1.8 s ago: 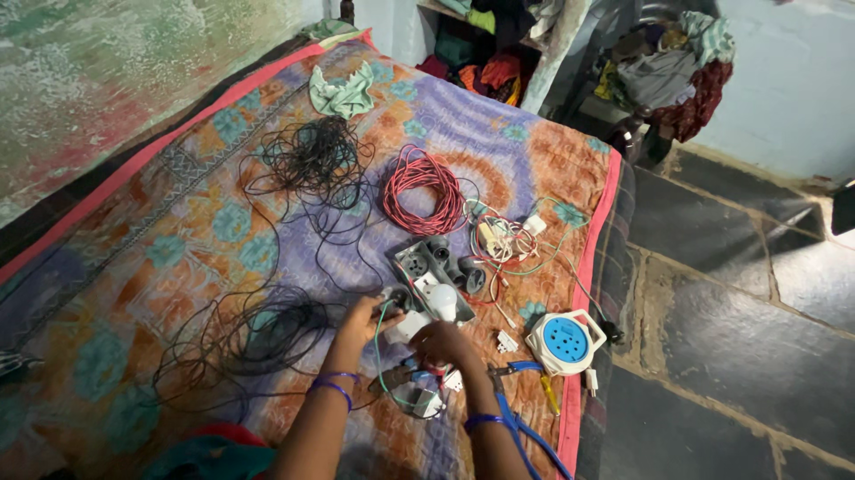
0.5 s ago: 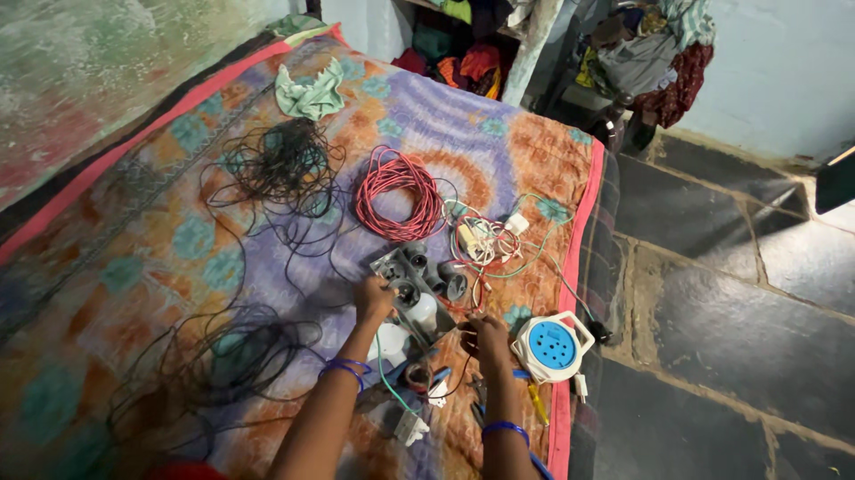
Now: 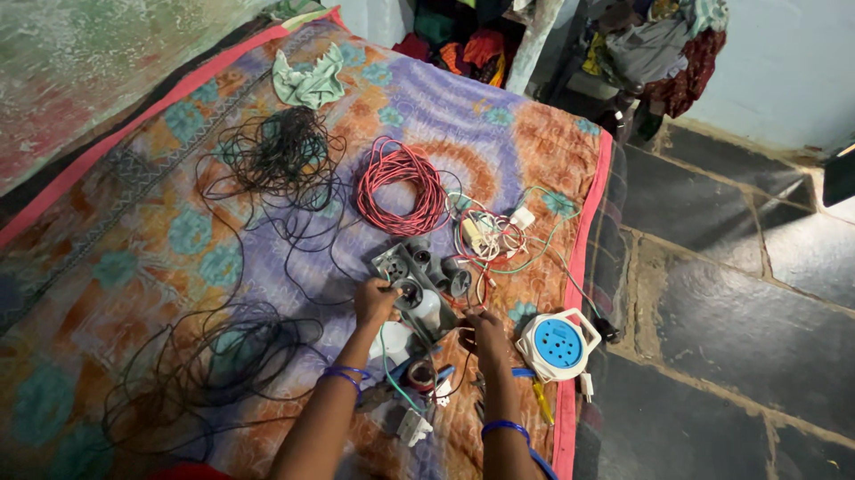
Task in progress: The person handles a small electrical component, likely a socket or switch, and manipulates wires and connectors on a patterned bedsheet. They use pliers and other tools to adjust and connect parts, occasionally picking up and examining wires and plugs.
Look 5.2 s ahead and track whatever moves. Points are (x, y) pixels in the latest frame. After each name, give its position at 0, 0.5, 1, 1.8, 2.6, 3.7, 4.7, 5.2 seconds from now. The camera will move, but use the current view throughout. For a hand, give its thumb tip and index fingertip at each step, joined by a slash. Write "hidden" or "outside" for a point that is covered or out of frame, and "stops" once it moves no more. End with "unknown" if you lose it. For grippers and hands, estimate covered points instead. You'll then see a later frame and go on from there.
long black wire: (220, 367) (220, 367) (220, 367) (208, 366) (531, 173) (647, 218) (623, 198) (594, 245)
left hand: (403, 287)/(393, 283) (382, 329)/(387, 330) (386, 324)/(393, 332) (265, 243)/(279, 246) (529, 176)/(515, 183) (544, 284)/(536, 272) (481, 208)/(486, 200) (589, 216)/(587, 198)
right hand: (469, 312)/(464, 315) (418, 340)/(419, 339) (386, 345)/(389, 350) (411, 320)/(414, 319) (532, 172)/(532, 185) (753, 148)/(719, 144) (662, 185)/(638, 200) (603, 202)/(589, 227)

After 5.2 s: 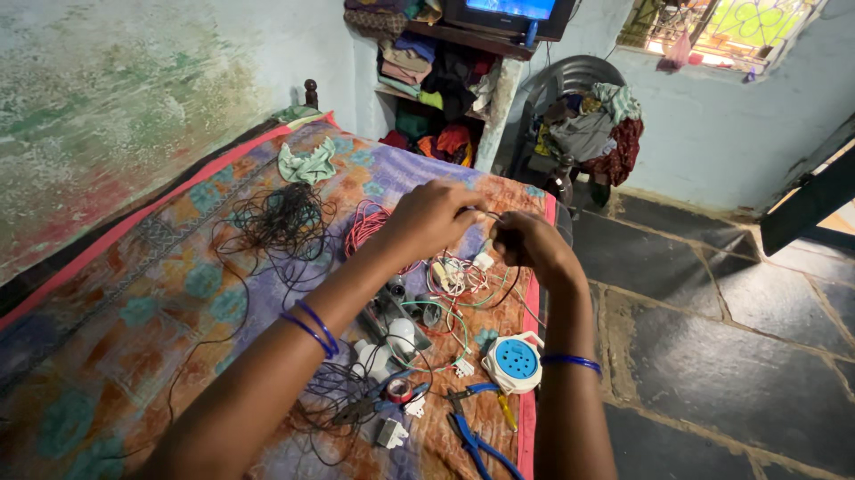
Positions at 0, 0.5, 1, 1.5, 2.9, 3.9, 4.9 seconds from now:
long black wire: (497, 240) (472, 231) (477, 204) (474, 245) (605, 173) (461, 241) (563, 185)
left hand: (484, 216)/(484, 207) (459, 192)/(458, 185) (440, 201)/(439, 168) (466, 199)/(473, 204) (447, 295)/(453, 292) (457, 219)/(444, 224) (429, 262)/(413, 254)
right hand: (506, 215)/(500, 234) (486, 203)/(490, 223) (505, 189)/(512, 217) (505, 205)/(481, 217) (634, 166)/(630, 147) (489, 199)/(484, 218) (617, 172)/(611, 188)

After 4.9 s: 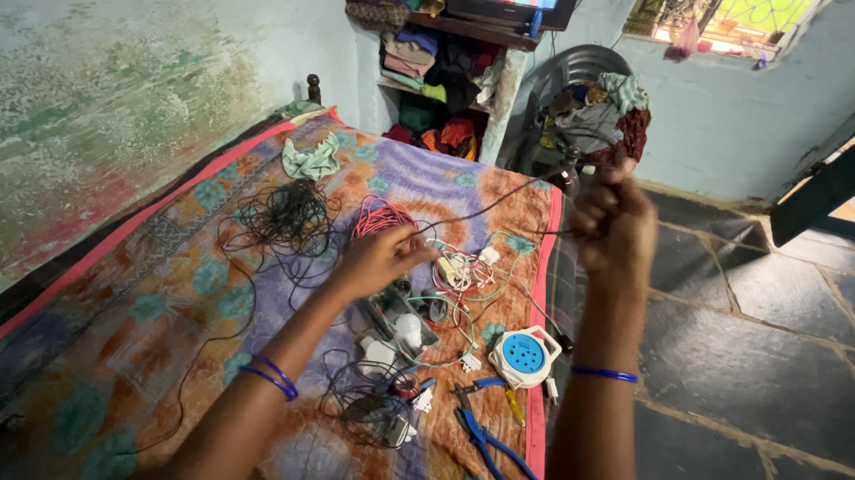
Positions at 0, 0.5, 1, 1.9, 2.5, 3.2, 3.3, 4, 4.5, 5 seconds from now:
long black wire: (568, 180) (685, 187) (552, 205) (455, 208) (453, 215) (487, 193) (488, 194) (485, 215) (485, 220) (485, 222)
left hand: (432, 259)/(416, 251) (293, 253)/(278, 248) (437, 237)/(422, 208) (425, 177)/(431, 178) (441, 180)/(419, 185) (480, 230)/(455, 188) (490, 252)/(480, 232) (491, 280)/(489, 273) (478, 282)/(477, 269) (481, 288)/(481, 297)
right hand: (624, 167)/(618, 183) (746, 185)/(717, 205) (597, 173)/(578, 195) (502, 191)/(492, 212) (503, 193)/(482, 202) (536, 184)/(512, 187) (538, 182)/(514, 182) (544, 184)/(516, 180) (553, 183)/(533, 176) (546, 184)/(526, 180)

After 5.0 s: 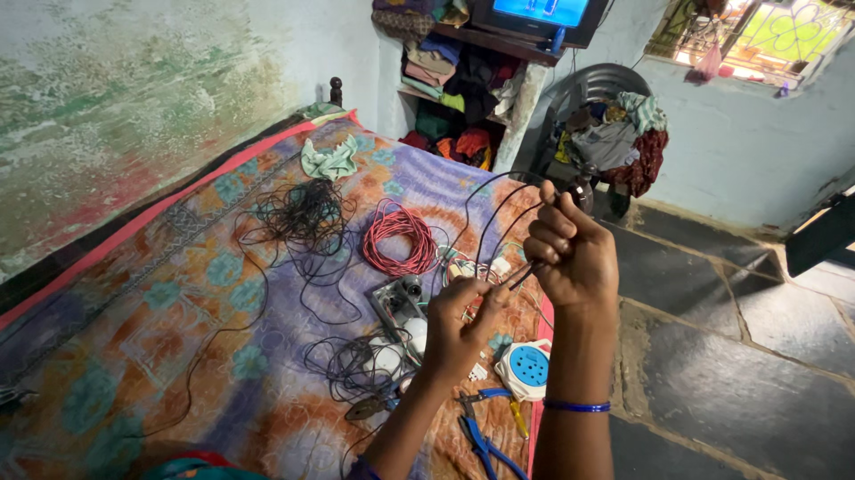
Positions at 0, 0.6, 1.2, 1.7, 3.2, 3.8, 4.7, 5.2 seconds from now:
long black wire: (508, 227) (508, 228) (507, 221) (579, 205) (498, 240) (490, 247) (475, 240) (476, 286)
left hand: (499, 291)/(498, 299) (502, 297)/(501, 290) (461, 275)/(464, 261) (471, 303)/(471, 309) (464, 220)/(476, 218) (466, 221)/(471, 225) (431, 221)/(443, 222) (468, 252)/(475, 244)
right hand: (570, 194)/(551, 189) (573, 193)/(552, 188) (572, 192)/(554, 189) (660, 185)/(637, 172) (556, 193)/(543, 222) (507, 230)/(507, 209) (530, 214)/(512, 240) (538, 263)/(499, 273)

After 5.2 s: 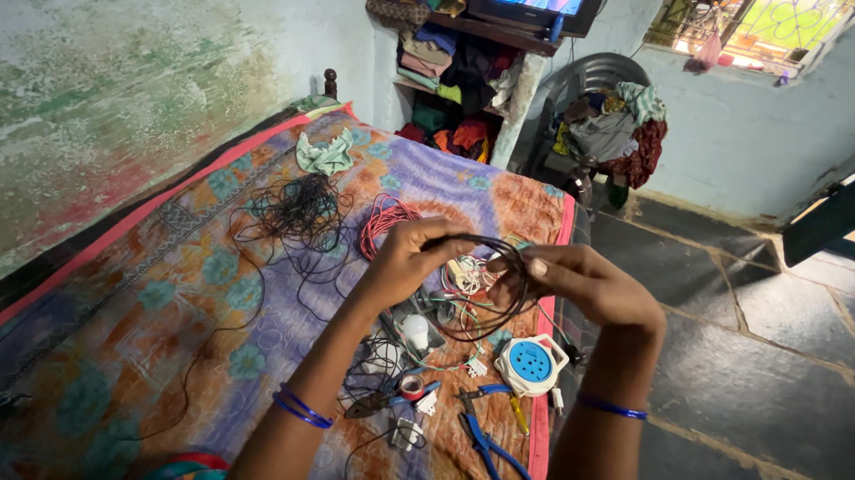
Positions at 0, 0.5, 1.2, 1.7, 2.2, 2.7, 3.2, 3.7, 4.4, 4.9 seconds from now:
long black wire: (478, 283) (476, 287) (463, 260) (463, 298) (452, 285) (441, 293) (456, 278) (445, 254) (629, 201) (519, 213)
left hand: (470, 247)/(477, 239) (463, 246)/(471, 232) (429, 241)/(437, 237) (430, 276)/(459, 224) (434, 266)/(445, 250) (444, 250)/(458, 213) (453, 234)/(462, 220) (453, 215)/(454, 207) (437, 291)/(442, 301) (491, 268)/(489, 263)
right hand: (542, 259)/(502, 268) (488, 239)/(487, 262) (477, 247)/(477, 257) (456, 260)/(453, 279) (470, 247)/(462, 267) (435, 279)/(436, 268) (458, 230)/(453, 259) (448, 228)/(447, 251) (705, 198)/(681, 200) (516, 191)/(505, 198)

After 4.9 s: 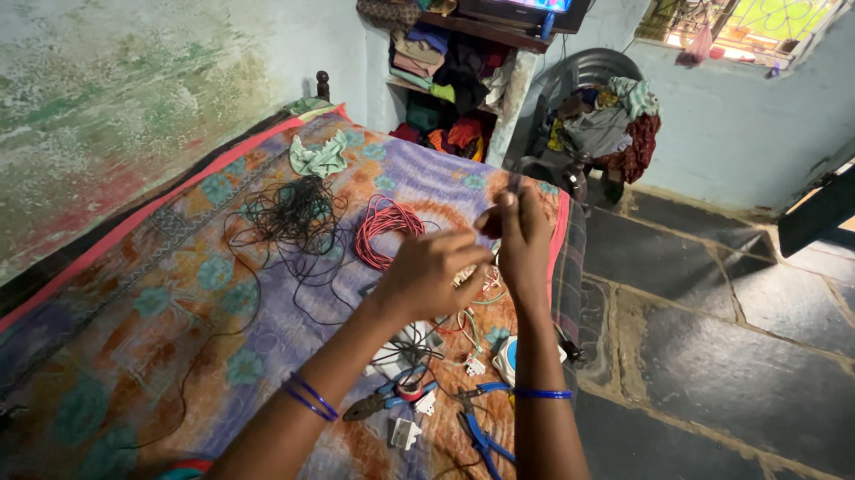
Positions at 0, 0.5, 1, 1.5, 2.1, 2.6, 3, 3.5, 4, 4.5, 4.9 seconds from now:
long black wire: (510, 213) (477, 240) (502, 216) (738, 192) (581, 197) (611, 201) (550, 227) (428, 259) (480, 234) (485, 243) (474, 231)
left hand: (484, 268)/(481, 264) (463, 232)/(444, 195) (435, 224)/(420, 209) (319, 221)/(320, 214) (444, 263)/(442, 229) (416, 281)/(397, 259) (399, 248)/(406, 252) (398, 268)/(398, 239) (333, 260)/(343, 248) (344, 259)/(338, 244) (413, 301)/(354, 252)
right hand: (507, 192)/(496, 199) (481, 213)/(475, 233) (560, 205)/(564, 237) (823, 232)/(807, 254) (658, 183)/(634, 190) (697, 201)/(683, 210) (570, 203)/(566, 219) (426, 255)/(440, 265) (504, 229)/(499, 230) (515, 222)/(516, 237) (507, 217)/(499, 228)

